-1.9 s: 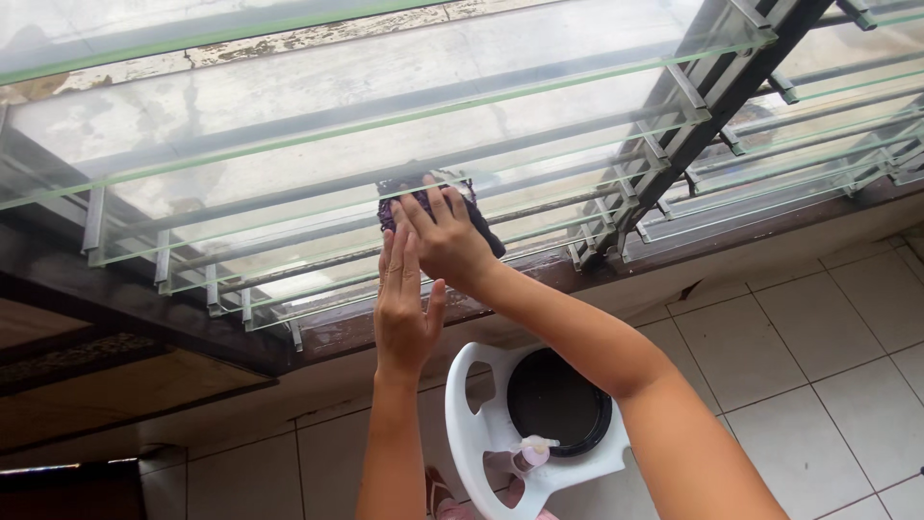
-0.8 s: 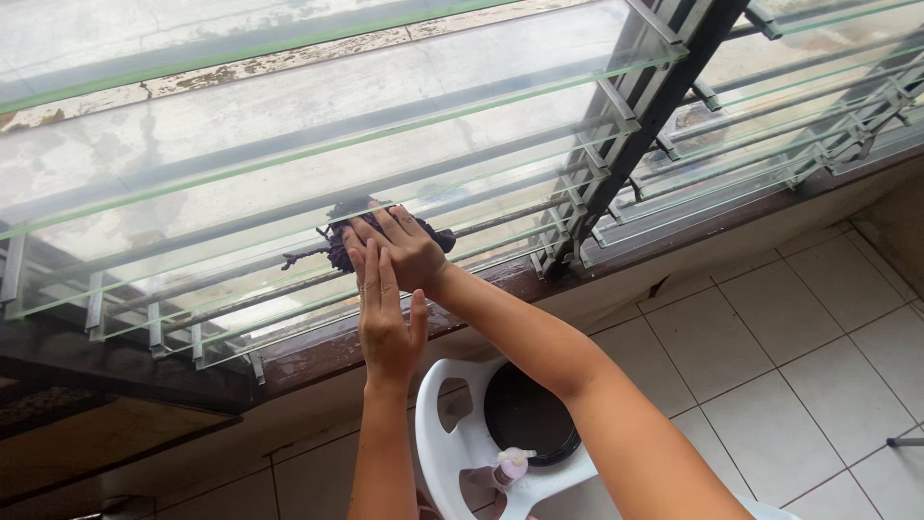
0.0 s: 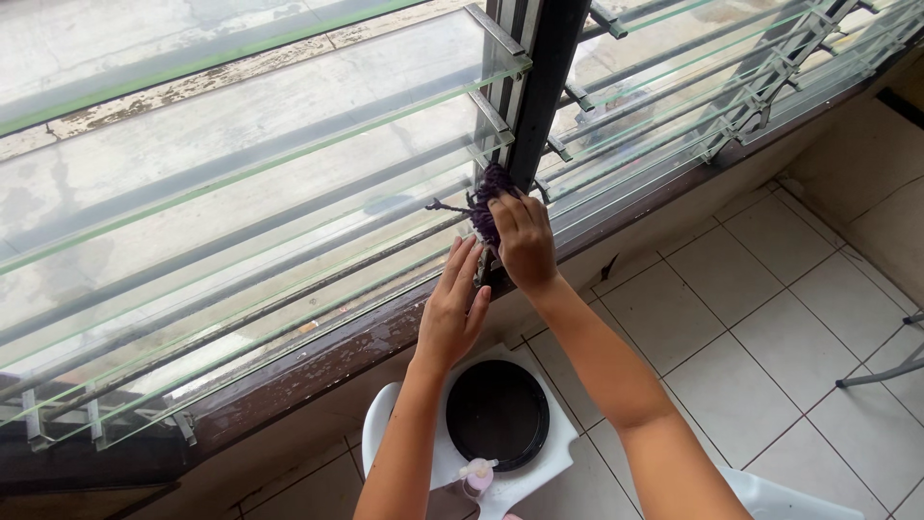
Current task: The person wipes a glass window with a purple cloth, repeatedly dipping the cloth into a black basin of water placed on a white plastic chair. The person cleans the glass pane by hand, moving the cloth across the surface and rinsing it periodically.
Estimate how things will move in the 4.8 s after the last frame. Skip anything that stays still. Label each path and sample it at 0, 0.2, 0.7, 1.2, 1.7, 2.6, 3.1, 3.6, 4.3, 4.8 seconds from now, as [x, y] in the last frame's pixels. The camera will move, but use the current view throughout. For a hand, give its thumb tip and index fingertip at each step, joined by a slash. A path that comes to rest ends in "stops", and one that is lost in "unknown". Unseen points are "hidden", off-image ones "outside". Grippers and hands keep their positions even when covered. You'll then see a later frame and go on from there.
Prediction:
purple cloth: [491, 202] [515, 276] [502, 315] [516, 307] [498, 131] [445, 162] [169, 288] [44, 311] [29, 341] [265, 228]
left hand: [486, 286]/[477, 242] [480, 305]/[466, 270] [477, 306]/[474, 307] [517, 314]/[524, 299] [489, 275]/[471, 223] [343, 292]/[309, 255] [117, 409]/[37, 372] outside [2, 494]/outside [312, 327]/[242, 290]
right hand: [503, 214]/[497, 198] [524, 258]/[531, 241] [528, 296]/[506, 289] [504, 346]/[513, 329] [457, 151]/[487, 125] [384, 159]/[408, 133] [77, 320]/[95, 257] outside outside [227, 253]/[232, 209]

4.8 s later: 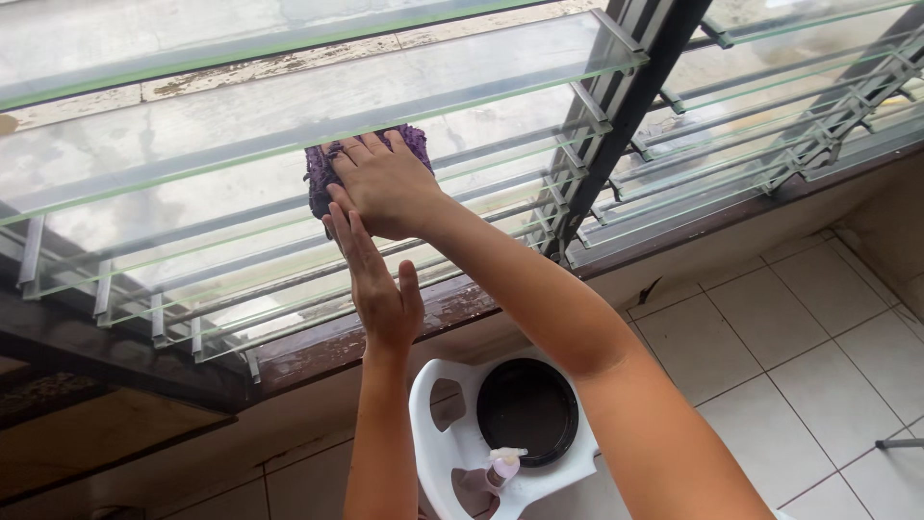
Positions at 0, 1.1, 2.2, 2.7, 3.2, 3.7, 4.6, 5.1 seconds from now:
purple cloth: [364, 173] [413, 174] [156, 238] [316, 205] [527, 153] [506, 141] [133, 261] [192, 248]
left hand: [403, 256]/[352, 214] [420, 282]/[378, 224] [124, 374]/[55, 342] [333, 291]/[275, 244] [495, 241]/[462, 186] [492, 240]/[456, 187] [147, 369]/[68, 335] [224, 341]/[151, 307]
right hand: [333, 188]/[338, 154] [376, 195]/[390, 146] [84, 267]/[92, 219] [315, 244]/[287, 207] [505, 134]/[513, 117] [472, 139]/[489, 114] [107, 300]/[87, 248] [165, 272]/[150, 241]

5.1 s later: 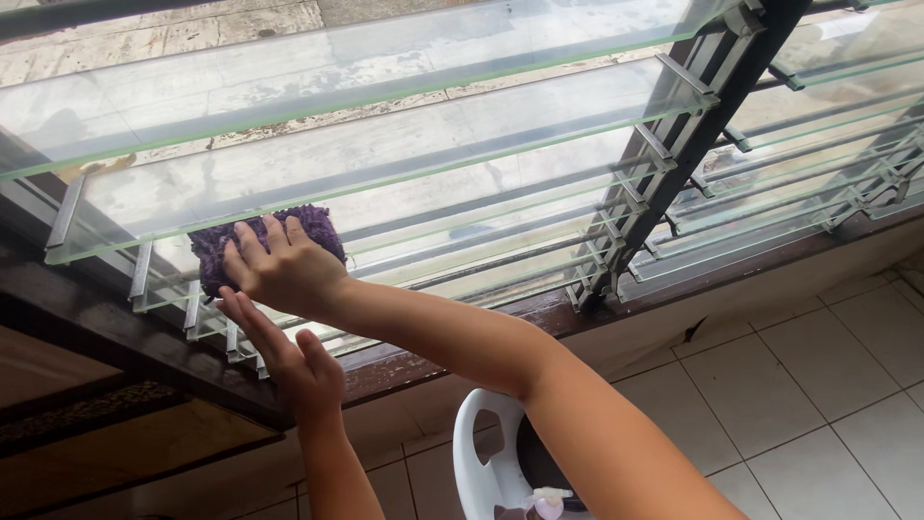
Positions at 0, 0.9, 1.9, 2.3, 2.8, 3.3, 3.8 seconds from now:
purple cloth: [269, 247] [601, 165] [347, 210] [258, 243] [304, 238] [490, 184] [600, 157]
left hand: [300, 329]/[238, 296] [615, 251]/[590, 196] [363, 275]/[313, 234] [266, 312]/[204, 278] [394, 312]/[336, 283] [555, 281]/[527, 236] [588, 261]/[567, 212]
right hand: [245, 267]/[235, 238] [606, 185]/[586, 145] [285, 197]/[297, 200] [175, 247]/[190, 240] [301, 258]/[260, 225] [484, 196]/[467, 166] [584, 178]/[584, 135]

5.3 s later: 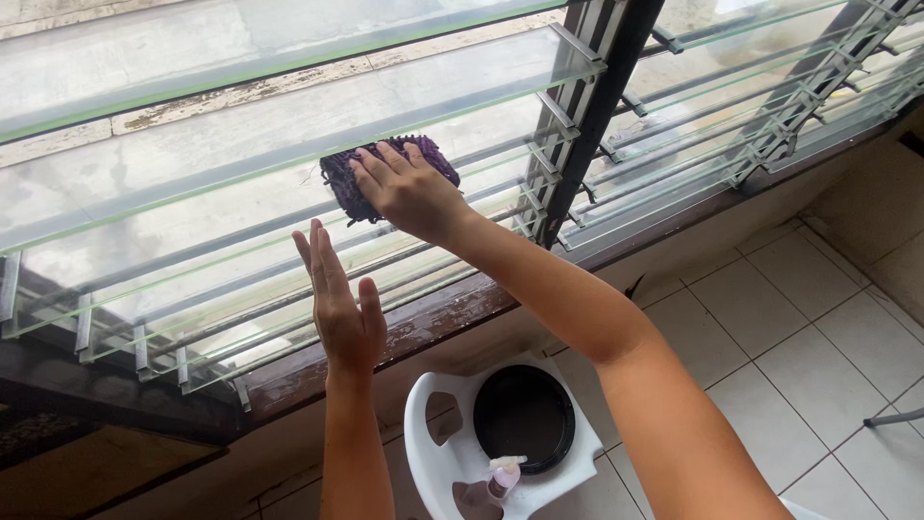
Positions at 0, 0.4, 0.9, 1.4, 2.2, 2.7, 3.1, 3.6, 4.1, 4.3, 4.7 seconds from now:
purple cloth: [385, 176] [512, 132] [553, 164] [540, 144] [159, 263] [250, 228] [514, 142] [567, 213] [545, 176] [525, 166] [368, 208]
left hand: [364, 270]/[320, 229] [492, 221]/[465, 176] [496, 230]/[472, 187] [476, 247]/[454, 202] [158, 356]/[90, 318] [224, 325]/[169, 274] [447, 238]/[414, 191] [532, 208]/[497, 165] [534, 207]/[489, 170] [538, 206]/[496, 164] [344, 281]/[312, 206]
right hand: [375, 186]/[359, 161] [506, 133]/[496, 114] [556, 174]/[555, 152] [515, 131]/[556, 113] [85, 304]/[94, 245] [247, 241]/[208, 211] [511, 159]/[496, 119] [602, 189]/[579, 181] [595, 159]/[560, 147] [570, 162]/[537, 149] [389, 196]/[355, 187]

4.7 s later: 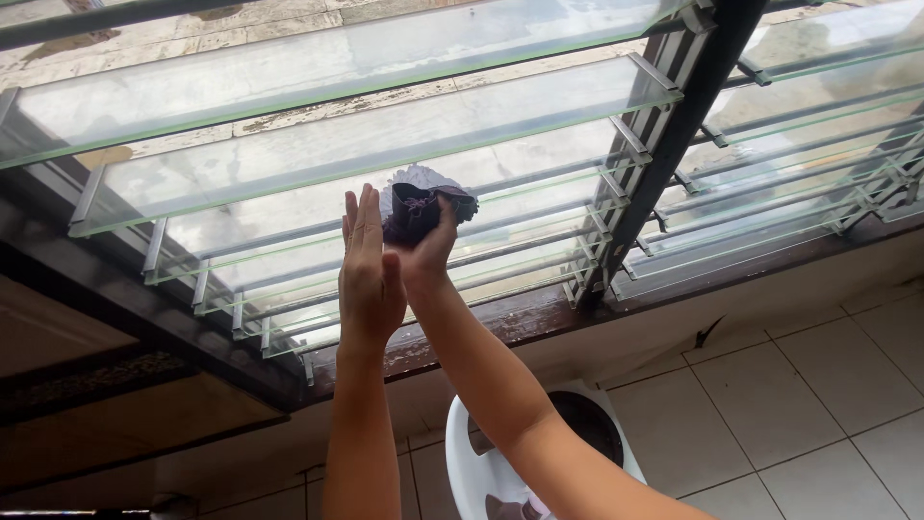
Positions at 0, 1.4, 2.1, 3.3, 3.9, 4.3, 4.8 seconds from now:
purple cloth: [422, 205] [534, 182] [537, 168] [271, 221] [544, 167] [610, 184] [569, 385]
left hand: [388, 254]/[373, 194] [503, 265]/[494, 218] [536, 241]/[515, 197] [271, 265]/[224, 229] [541, 238]/[522, 194] [537, 288]/[541, 273] [554, 326]/[554, 301]
right hand: [441, 197]/[413, 185] [549, 170]/[540, 160] [512, 168]/[540, 158] [231, 239]/[247, 212] [518, 167]/[535, 158] [607, 183]/[624, 181] [585, 357]/[569, 363]

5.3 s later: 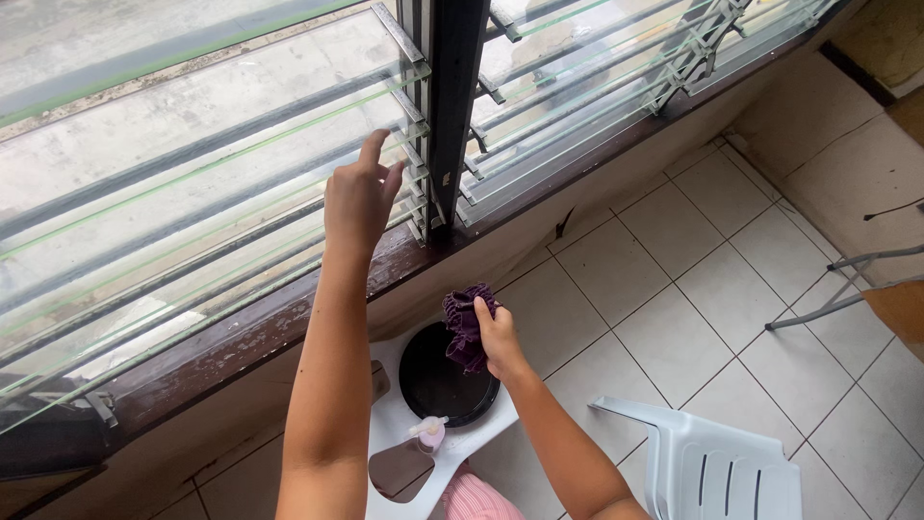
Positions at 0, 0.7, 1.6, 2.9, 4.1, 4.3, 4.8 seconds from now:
purple cloth: [466, 326] [466, 298] [485, 310] [452, 333] [458, 318] [468, 314] [477, 316]
left hand: [402, 165]/[387, 135] [403, 206]/[373, 184] [452, 331]/[458, 332] [448, 335]/[446, 345] [462, 320]/[457, 313] [469, 321]/[466, 314] [455, 329]/[448, 328]
right hand: [478, 298]/[464, 306] [475, 270]/[461, 272] [495, 287]/[486, 296] [470, 322]/[470, 305] [471, 328]/[468, 331] [475, 312]/[465, 314] [480, 309]/[479, 307]

